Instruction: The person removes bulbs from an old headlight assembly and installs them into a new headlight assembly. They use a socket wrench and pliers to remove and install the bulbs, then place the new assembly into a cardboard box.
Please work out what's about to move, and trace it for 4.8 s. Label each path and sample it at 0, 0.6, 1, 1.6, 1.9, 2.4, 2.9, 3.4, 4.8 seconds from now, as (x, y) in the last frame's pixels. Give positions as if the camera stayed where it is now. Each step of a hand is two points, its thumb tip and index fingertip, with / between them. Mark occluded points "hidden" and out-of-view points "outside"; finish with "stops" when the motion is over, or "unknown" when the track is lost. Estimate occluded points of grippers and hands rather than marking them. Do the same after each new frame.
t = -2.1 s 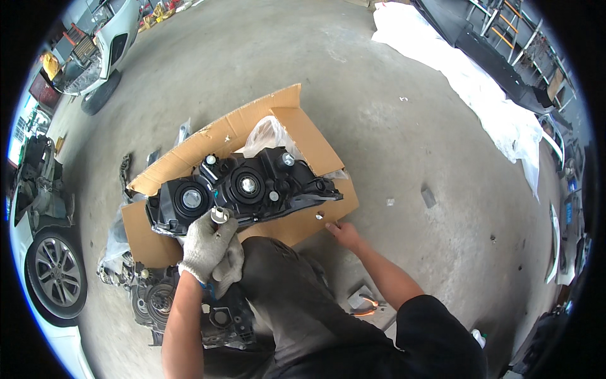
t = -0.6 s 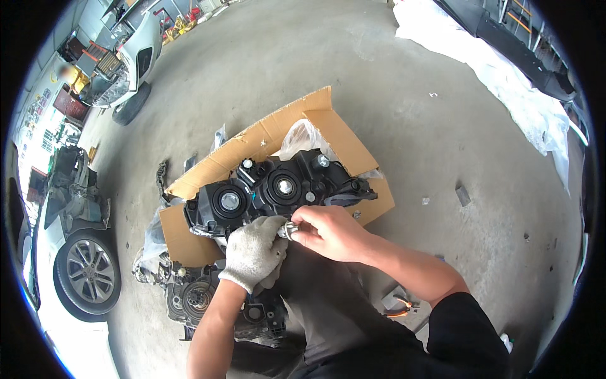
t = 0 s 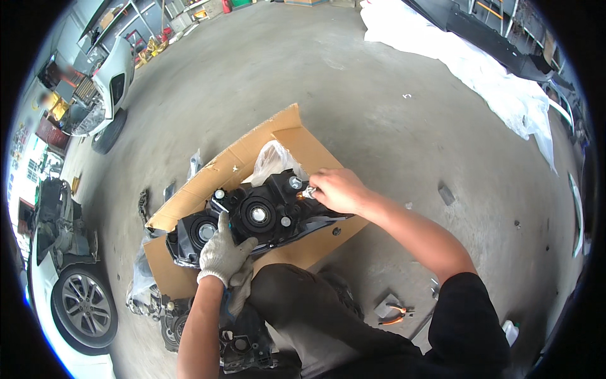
white bulb socket with amber bulb: (308, 192) (305, 204) (302, 208) (297, 210) (298, 208) (300, 207) (298, 211) (296, 213) (314, 198)
left hand: (252, 243)/(221, 215) (252, 242)/(225, 209) (251, 242)/(226, 210) (251, 243)/(225, 214) (251, 244)/(225, 212) (251, 242)/(226, 209) (254, 241)/(227, 209) (253, 243)/(226, 210) (259, 236)/(236, 207)
right hand: (316, 192)/(318, 187) (314, 204)/(314, 200) (310, 207)/(310, 202) (307, 210)/(307, 204) (307, 208)/(306, 203) (306, 205)/(308, 202) (305, 209)/(306, 204) (302, 213)/(308, 208) (308, 198)/(320, 200)

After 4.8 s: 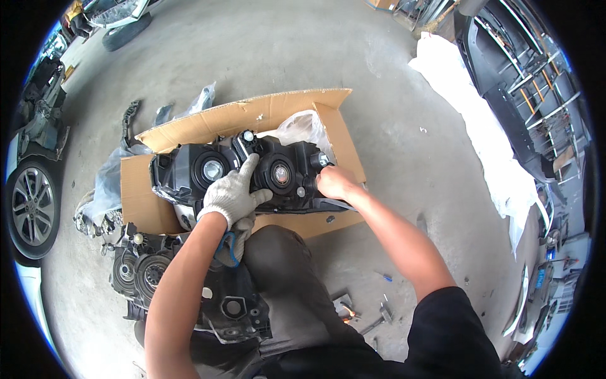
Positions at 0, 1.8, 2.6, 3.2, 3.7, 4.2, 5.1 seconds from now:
dusty old headlight assembly: (194, 289) (173, 284) (177, 292) (179, 295) (179, 296) (182, 289) (185, 289)
loose work glove with blue cuff: (237, 239) (154, 338) (153, 339) (150, 328) (150, 332) (150, 328) (155, 320)
left hand: (267, 195)/(251, 157) (125, 320)/(126, 316) (128, 317)/(132, 311) (125, 307)/(128, 301) (136, 310)/(137, 304) (137, 308)/(139, 304) (145, 310)/(144, 305)
right hand: (318, 177)/(327, 184) (201, 294)/(190, 273) (246, 345)/(228, 335) (261, 362)/(247, 357) (268, 373)/(247, 356) (214, 255)/(196, 245) (243, 324)/(228, 306)

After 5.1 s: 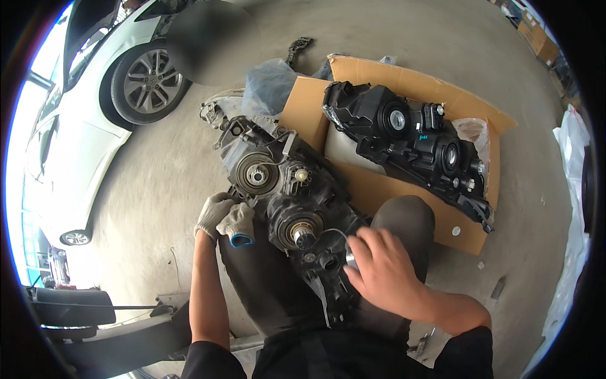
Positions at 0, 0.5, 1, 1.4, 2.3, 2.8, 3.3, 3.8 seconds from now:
dusty old headlight assembly: (294, 213) (291, 203) (293, 198) (293, 202) (288, 203) stops
loose work glove with blue cuff: (238, 224) (244, 219) (240, 218) (248, 217) (257, 216) (260, 215) stops
left hand: (235, 210)/(237, 205) (237, 200)/(238, 199) (230, 200)/(232, 200) (237, 198)/(237, 199) stops
right hand: (353, 272)/(356, 247) (293, 245)/(325, 235) (294, 245)/(316, 239) (302, 246)/(318, 231) (301, 239)/(327, 228) (303, 242)/(326, 229) (313, 246)/(315, 231) (309, 238)/(329, 226)

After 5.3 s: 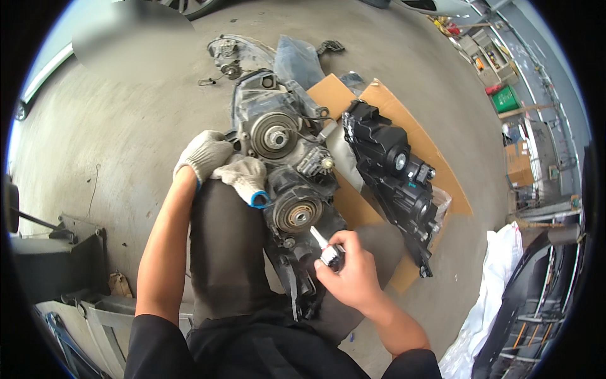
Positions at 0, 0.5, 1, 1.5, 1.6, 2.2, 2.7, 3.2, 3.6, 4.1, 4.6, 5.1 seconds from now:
dusty old headlight assembly: (292, 180) (293, 190) (293, 190) (293, 190) (294, 188) (286, 190) (279, 191) (284, 192) (284, 193) (278, 189) (279, 191) (276, 194)
loose work glove with blue cuff: (244, 180) (208, 176) (186, 142) (173, 170) (186, 169) hidden hidden hidden hidden hidden hidden hidden
LED headlight bulb with cable: (330, 254) (408, 265) (443, 276) (414, 269) (410, 268) (397, 267) (393, 262) (390, 265) (384, 271) (365, 279) (351, 284) (341, 288)
left hand: (229, 147)/(227, 149) (195, 129)/(198, 120) (147, 33)/(159, 18) (213, 140)/(198, 141) (225, 148)/(205, 151) (218, 155)/(222, 154) (210, 150)/(213, 148) (210, 150)/(216, 147) (208, 151)/(215, 147) (212, 153)/(219, 141) (212, 153)/(220, 141) (202, 144)/(214, 135)
right hand: (318, 261)/(334, 241) (405, 270)/(410, 254) (450, 282)/(442, 266) (419, 271)/(413, 261) (416, 271)/(408, 261) (404, 269)/(397, 261) (398, 264)/(395, 255) (398, 268)/(392, 257) (385, 274)/(387, 263) (341, 283)/(344, 279) (331, 285)/(338, 279) (339, 288)/(344, 285)

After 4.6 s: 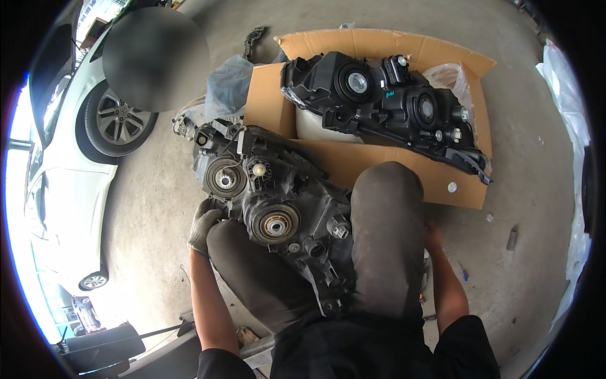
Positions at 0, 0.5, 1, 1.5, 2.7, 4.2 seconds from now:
dusty old headlight assembly: (273, 207) (272, 207) (274, 202) (279, 199) (286, 201) (276, 189)
LED headlight bulb with cable: (433, 224) (431, 229) (434, 227) hidden (455, 231) hidden
orange-handled pliers: (423, 293) (423, 293) (423, 293) (423, 293) (423, 293) (389, 225)
left hand: (220, 212)/(221, 197) (212, 210)/(215, 196) (218, 210)/(220, 199) (221, 208)/(224, 198) (201, 194)/(205, 194) (211, 197)/(205, 188)
right hand: (423, 230)/(427, 220) (428, 231)/(433, 225) (430, 230)/(437, 225) (372, 232)/(380, 217) (481, 200)/(470, 207) (381, 270)/(366, 255)

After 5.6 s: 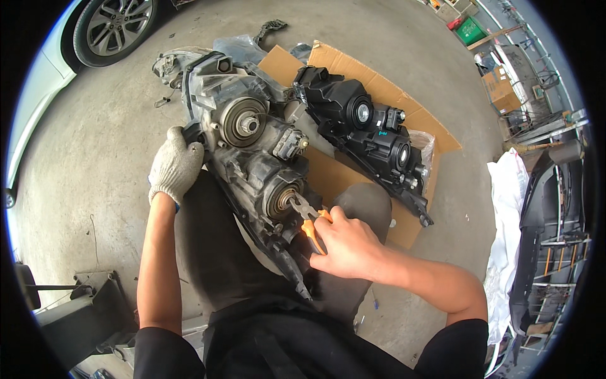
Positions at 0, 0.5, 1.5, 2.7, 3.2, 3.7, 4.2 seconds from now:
dusty old headlight assembly: (258, 161) (256, 161) (255, 163) (291, 156) stops
loose work glove with blue cuff: hidden hidden hidden (301, 287) (354, 274) (375, 245) (331, 247)
orange-handled pliers: (312, 220) (309, 218) (329, 226) (433, 197) (422, 174) (383, 224) (377, 277)
bulb adapter ring with red seal: (289, 199) (289, 199) (303, 205) (431, 171) (410, 157) (387, 199) (310, 183)
left hand: (192, 145)/(179, 133) (193, 145)/(179, 134) (191, 145)/(178, 135) (312, 279)/(310, 266) (382, 246)/(385, 234) (404, 209)/(388, 189) (340, 174)/(339, 186)
right hand: (319, 257)/(325, 230) (320, 251)/(328, 236) (341, 259)/(347, 245) (417, 221)/(429, 209) (422, 201)/(424, 187) (398, 249)/(402, 234) (366, 284)/(376, 278)

